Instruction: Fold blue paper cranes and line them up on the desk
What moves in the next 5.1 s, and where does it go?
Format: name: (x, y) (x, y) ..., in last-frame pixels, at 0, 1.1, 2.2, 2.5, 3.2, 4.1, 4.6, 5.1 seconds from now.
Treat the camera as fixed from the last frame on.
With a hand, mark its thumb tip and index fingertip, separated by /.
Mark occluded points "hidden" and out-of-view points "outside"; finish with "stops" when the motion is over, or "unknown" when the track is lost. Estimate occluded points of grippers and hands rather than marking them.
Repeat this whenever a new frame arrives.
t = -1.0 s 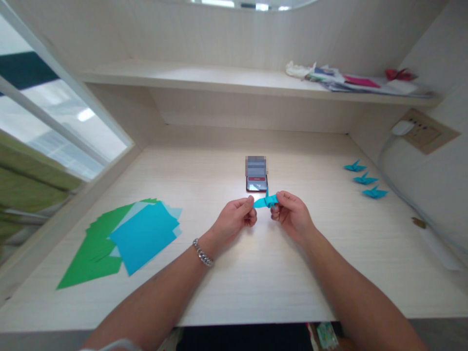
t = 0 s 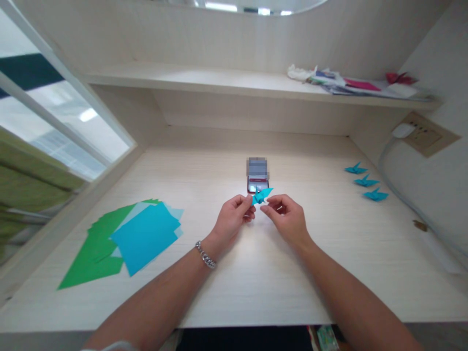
blue paper crane: (260, 197) (311, 182) (384, 207) (384, 207) stops
left hand: (253, 197)/(252, 207) (261, 207)/(255, 220) (263, 210)/(255, 219) (264, 210)/(254, 221) (265, 211)/(257, 220) (177, 225)/(173, 217) (155, 232)/(152, 227) (141, 234)/(140, 221)
right hand: (264, 207)/(268, 202) (314, 186)/(313, 187) (388, 211)/(388, 210) (388, 211)/(389, 211) (395, 220)/(396, 218) (263, 214)/(260, 216) stops

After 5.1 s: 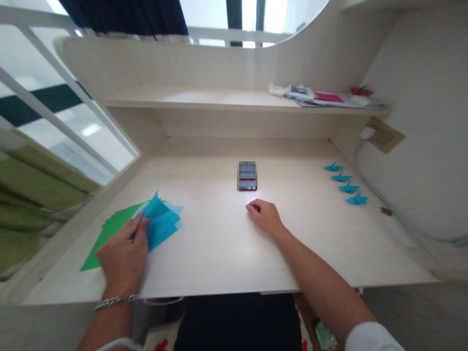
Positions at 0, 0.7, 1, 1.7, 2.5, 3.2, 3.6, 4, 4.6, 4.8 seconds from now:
blue square paper sheet: (152, 216) (241, 205) (243, 206) (245, 200) (242, 196) (248, 202) (248, 202) (247, 203) (245, 213) (245, 208)
left hand: (149, 224)/(147, 215) (232, 213)/(231, 203) (239, 204)/(230, 191) (242, 200)/(241, 199) (242, 201)/(242, 200) (244, 205)/(243, 199) (243, 204)/(241, 197) (243, 204)/(242, 198) (247, 211)/(250, 210) (246, 208)/(248, 210)
right hand: (249, 207)/(247, 209) (249, 201)/(251, 202) (253, 201)/(255, 203) (265, 200)/(260, 188) (256, 208)/(253, 204) (257, 200)/(255, 196) (257, 201)/(256, 198) (257, 201)/(254, 198) (252, 207)/(249, 205) (255, 202)/(253, 198)

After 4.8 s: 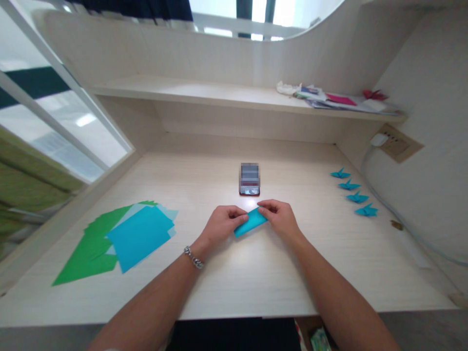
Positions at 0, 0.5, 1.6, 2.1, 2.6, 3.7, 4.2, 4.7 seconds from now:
blue square paper sheet: (250, 221) (248, 230) (248, 234) (249, 233) (250, 233) (249, 228) (253, 230) (252, 225)
left hand: (249, 218)/(251, 219) (251, 219)/(253, 220) (250, 216)/(253, 213) (252, 216)/(254, 216) (253, 215)/(256, 217) (249, 211)/(251, 211) (252, 213)/(252, 217) (247, 209)/(249, 209)

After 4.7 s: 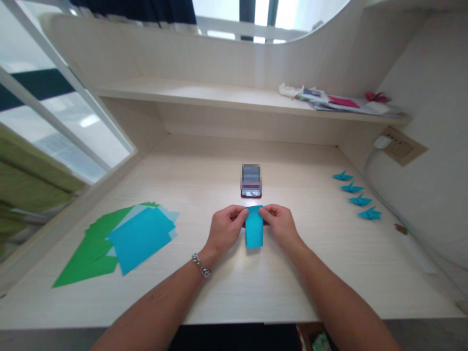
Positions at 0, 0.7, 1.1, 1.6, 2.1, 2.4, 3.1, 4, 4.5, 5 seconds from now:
blue square paper sheet: (254, 227) (257, 216) (255, 214) (252, 211) (256, 209) (253, 207) (249, 213) (252, 235) (246, 219) (255, 233)
left hand: (249, 211)/(251, 211) (254, 214)/(254, 217) (251, 213)/(251, 219) (249, 212)/(248, 218) (254, 216)/(252, 223) (252, 215)/(250, 220) (251, 213)/(248, 217) (253, 221)/(252, 223) (242, 208)/(241, 210) (247, 228)/(249, 232)
right hand: (258, 210)/(259, 214) (261, 208)/(261, 211) (259, 209)/(257, 211) (256, 212)/(255, 219) (259, 210)/(259, 217) (256, 211)/(255, 218) (255, 216)/(257, 223) (255, 224)/(254, 227) (260, 214)/(261, 216) (262, 215)/(263, 218)

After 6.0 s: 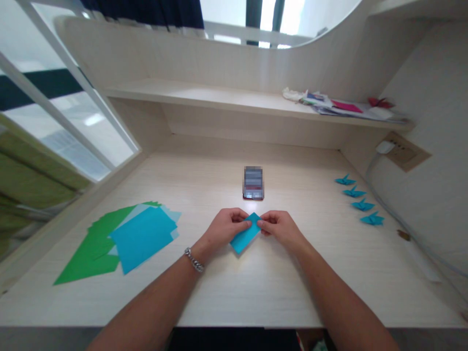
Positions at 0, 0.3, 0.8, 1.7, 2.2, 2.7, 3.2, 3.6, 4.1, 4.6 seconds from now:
right hand: (257, 225)/(257, 225) (258, 223)/(257, 222) (262, 224)/(259, 217) (261, 222)/(259, 216) (264, 217)/(259, 216) (257, 227)/(255, 224) (258, 227)/(256, 222) (258, 228)/(257, 222) (257, 222)/(261, 213) (257, 219)/(262, 212)

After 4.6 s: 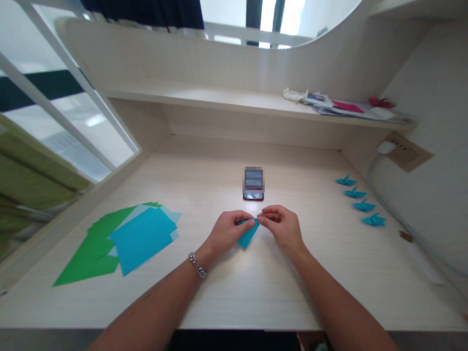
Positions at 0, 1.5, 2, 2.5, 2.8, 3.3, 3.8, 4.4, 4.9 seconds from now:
left hand: (257, 222)/(257, 223) (254, 224)/(254, 226) (255, 228)/(256, 226) (255, 225)/(257, 224) (254, 223)/(255, 225) (253, 229)/(257, 220) (246, 221)/(254, 218) (254, 223)/(254, 228) (253, 222)/(247, 228)
right hand: (258, 220)/(263, 213) (255, 221)/(256, 223) (255, 221)/(255, 225) (257, 220)/(257, 223) (255, 221)/(256, 222) (259, 220)/(259, 218) (258, 220)/(259, 218) (254, 224)/(255, 224) (255, 222)/(256, 226)

